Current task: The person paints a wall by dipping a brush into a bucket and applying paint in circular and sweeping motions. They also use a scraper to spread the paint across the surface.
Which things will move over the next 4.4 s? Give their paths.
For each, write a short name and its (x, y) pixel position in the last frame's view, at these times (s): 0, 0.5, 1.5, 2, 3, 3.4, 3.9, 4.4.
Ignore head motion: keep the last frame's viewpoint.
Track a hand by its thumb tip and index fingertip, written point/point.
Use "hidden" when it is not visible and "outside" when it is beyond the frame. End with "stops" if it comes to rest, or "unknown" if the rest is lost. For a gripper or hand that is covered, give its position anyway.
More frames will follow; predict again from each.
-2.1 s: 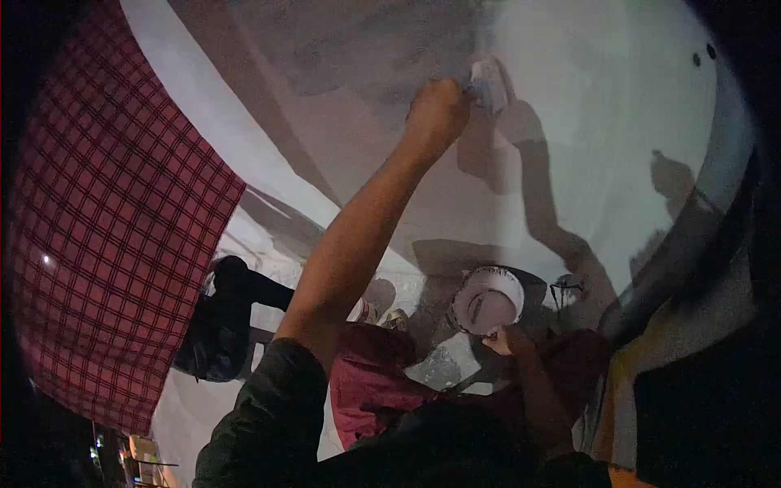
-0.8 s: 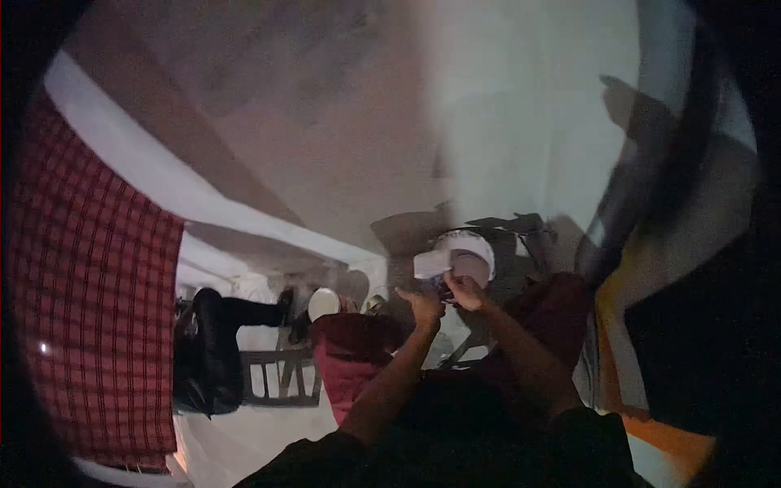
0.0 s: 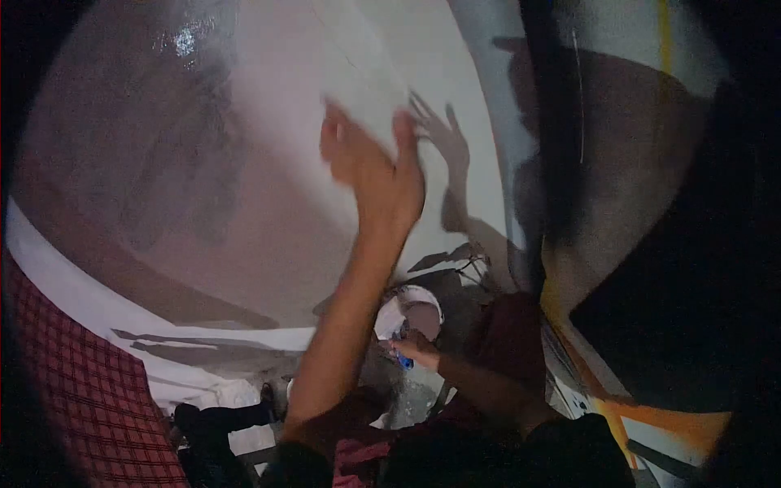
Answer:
wide paintbrush with blue handle: (395, 338) (395, 331) (378, 327) (261, 228) (113, 59) (138, 65) (170, 73) (212, 62)
left hand: (406, 125)/(335, 107) (499, 105)/(438, 64) (350, 378)/(342, 375) (358, 392)/(352, 376) (346, 376)/(343, 365) (355, 388)/(353, 381) (348, 389)/(348, 384) (355, 385)/(354, 380)
right hand: (389, 336)/(392, 344) (388, 331)/(400, 330) (387, 336)/(397, 334) (271, 243)/(267, 231) (110, 70)/(144, 54) (132, 75)/(158, 45) (163, 83)/(181, 48) (207, 70)/(238, 40)

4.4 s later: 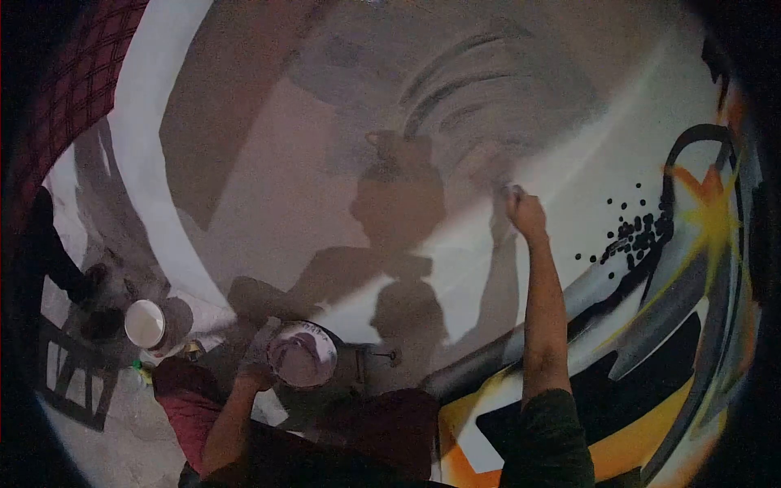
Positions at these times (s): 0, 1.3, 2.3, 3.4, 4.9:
wide paintbrush with blue handle: (503, 181) (516, 100) (433, 165) (409, 169) (549, 132)
left hand: (275, 380)/(267, 373) (271, 377)/(263, 365) (270, 378)/(267, 360) (282, 370)/(275, 349) (272, 379)/(261, 366)
right hand: (506, 191)/(514, 194) (512, 111)/(511, 112) (447, 163)/(463, 165) (409, 184)/(419, 186) (534, 136)/(542, 142)

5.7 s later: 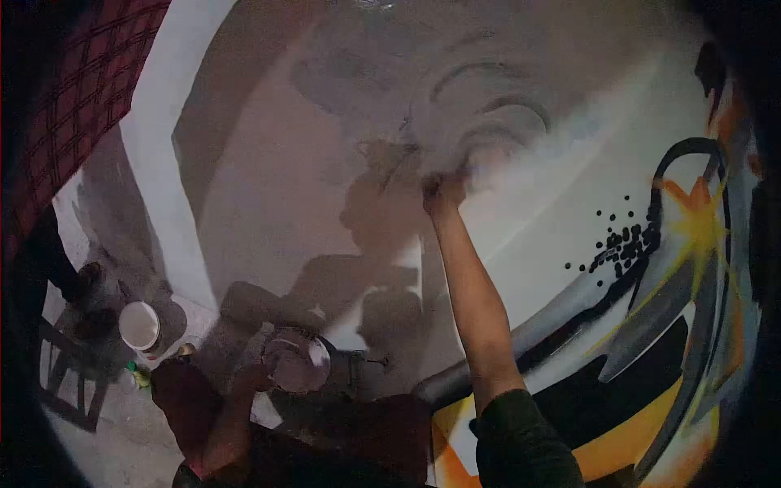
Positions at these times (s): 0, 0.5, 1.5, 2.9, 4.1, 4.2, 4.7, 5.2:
wide paintbrush with blue handle: (470, 173) (511, 127) (512, 164) (557, 140) (491, 144) (486, 130) (506, 94) (458, 108)
left hand: (281, 363)/(276, 342) (266, 378)/(263, 359) (273, 379)/(266, 362) (271, 384)/(262, 365) (271, 383)/(263, 364) (278, 382)/(269, 362) (264, 379)/(252, 365) (271, 377)/(258, 364)
right hand: (460, 170)/(435, 172) (513, 133)/(519, 139) (482, 168)/(487, 168) (549, 150)/(543, 155) (483, 138)/(484, 145) (454, 108)/(458, 110) (517, 107)/(521, 99) (418, 103)/(429, 108)

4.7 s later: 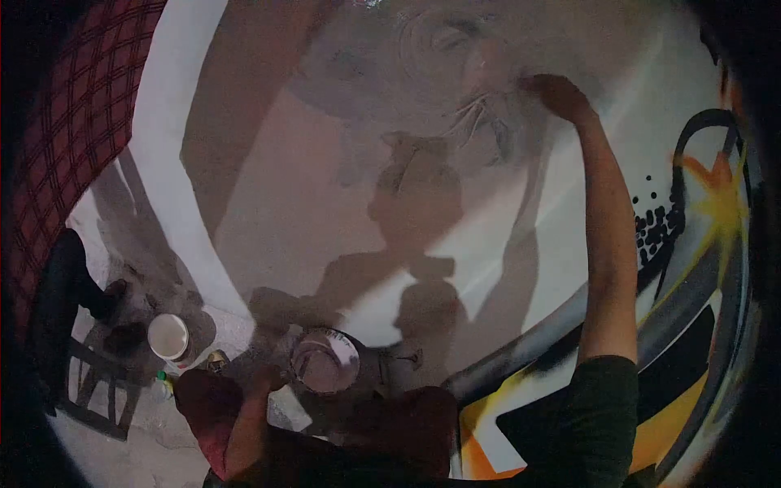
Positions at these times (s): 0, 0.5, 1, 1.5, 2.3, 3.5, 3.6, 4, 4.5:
wide paintbrush with blue handle: (512, 78) (463, 98) (483, 81) (437, 186) (340, 373) (394, 44) (390, 24) (422, 8) (451, 38)
left hand: (291, 382)/(280, 368) (299, 379)/(285, 367) (294, 377)/(283, 366) (290, 378)/(282, 369) (347, 398)/(335, 396) (390, 74)/(369, 75) (389, 47)/(372, 53) (420, 47)/(411, 34) (438, 39)/(442, 22)
right hand: (525, 90)/(529, 81) (421, 97)/(434, 101) (497, 86)/(500, 79) (434, 200)/(429, 207) (352, 377)/(338, 389) (363, 379)/(364, 379) (359, 379)/(360, 381) (363, 379)/(365, 384) (362, 379)/(365, 386)

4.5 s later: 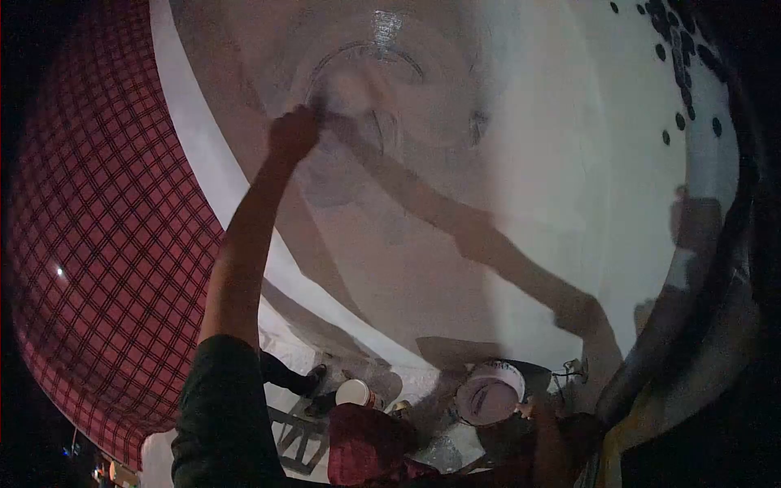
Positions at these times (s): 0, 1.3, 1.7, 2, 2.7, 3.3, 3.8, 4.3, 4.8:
wide paintbrush with blue handle: (327, 105) (343, 133) (337, 177) (389, 139) (324, 132) (396, 142) (374, 163) (339, 202) (414, 135)
left hand: (316, 121)/(310, 106) (324, 146)/(321, 132) (358, 192)/(355, 185) (418, 154)/(415, 160) (313, 147)/(309, 133) (430, 142)/(428, 145) (353, 177)/(347, 159) (353, 213)/(356, 220) (422, 156)/(401, 157)

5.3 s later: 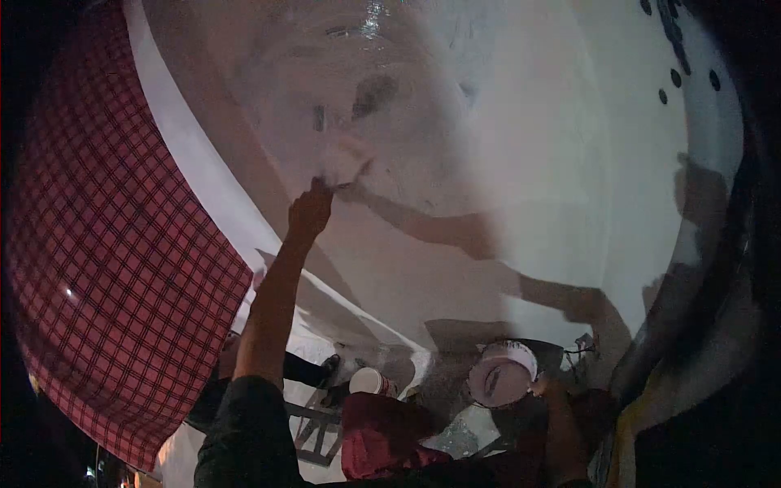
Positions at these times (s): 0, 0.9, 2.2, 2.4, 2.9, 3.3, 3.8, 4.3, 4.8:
wide paintbrush with blue handle: (334, 173) (332, 323) (407, 371) (407, 353) (346, 248) (296, 207) (257, 170) (261, 53) outside
left hand: (329, 195)/(316, 182) (327, 336)/(337, 353) (414, 389)/(422, 392) (444, 411)/(451, 409) (455, 422)/(456, 416) (467, 418)/(467, 413) (464, 418)/(462, 415) stops
right hand: (524, 388)/(535, 390) (460, 394)/(460, 392) (416, 388)/(425, 385) (418, 366)/(425, 361) (347, 249)/(338, 240) (299, 210)/(294, 199) (258, 180)/(255, 163) (252, 59)/(255, 34) outside

